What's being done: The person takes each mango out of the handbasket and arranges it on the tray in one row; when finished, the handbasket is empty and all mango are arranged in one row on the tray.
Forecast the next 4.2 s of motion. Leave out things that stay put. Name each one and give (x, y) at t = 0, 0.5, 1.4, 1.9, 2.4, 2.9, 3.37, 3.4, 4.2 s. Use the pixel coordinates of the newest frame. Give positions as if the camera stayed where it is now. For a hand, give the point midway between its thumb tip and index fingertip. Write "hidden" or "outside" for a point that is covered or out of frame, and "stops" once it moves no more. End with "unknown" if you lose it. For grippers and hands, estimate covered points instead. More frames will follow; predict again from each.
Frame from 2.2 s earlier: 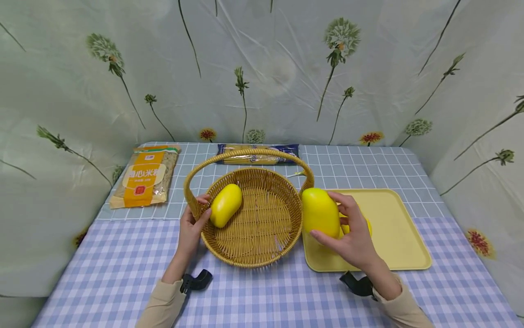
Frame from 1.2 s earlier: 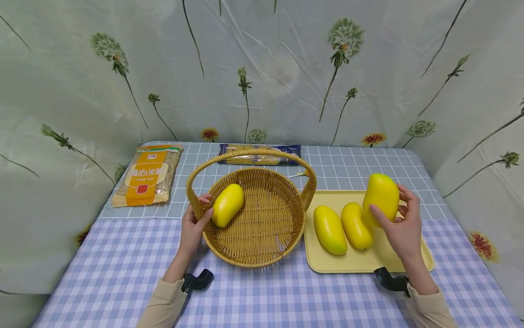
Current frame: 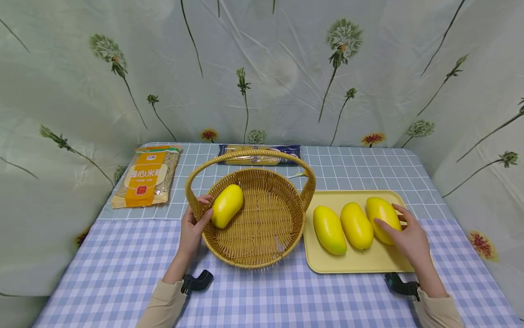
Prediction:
right hand: (387, 214) (388, 217) (392, 217) (383, 212) (350, 214) (308, 223) (274, 223) (272, 222) (235, 193)

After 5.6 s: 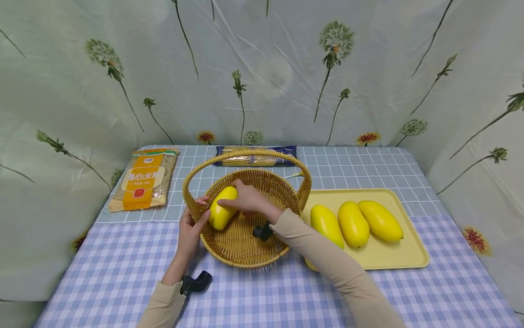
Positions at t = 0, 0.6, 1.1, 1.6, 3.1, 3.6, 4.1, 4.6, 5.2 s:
yellow mango: (224, 208) (226, 206) (234, 207) (237, 210) (248, 201) (258, 206) (281, 213) (316, 215) (358, 203)
right hand: (223, 195) (223, 194) (226, 195) (226, 200) (239, 190) (251, 198) (278, 210) (316, 214) (362, 197)

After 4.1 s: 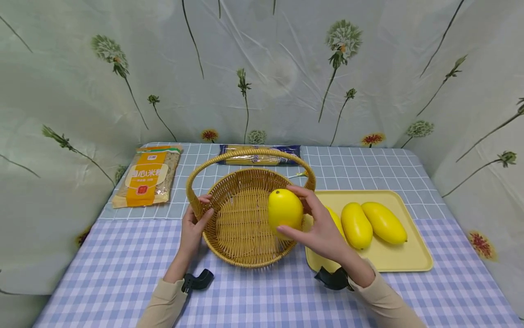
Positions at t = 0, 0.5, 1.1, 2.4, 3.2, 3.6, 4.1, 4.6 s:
yellow mango: (285, 213) (320, 216) (362, 204) (411, 205) (405, 216) (402, 219) (403, 220) (405, 221)
right hand: (282, 210) (320, 215) (367, 199) (418, 198) (415, 210) (411, 212) (413, 215) (417, 215)

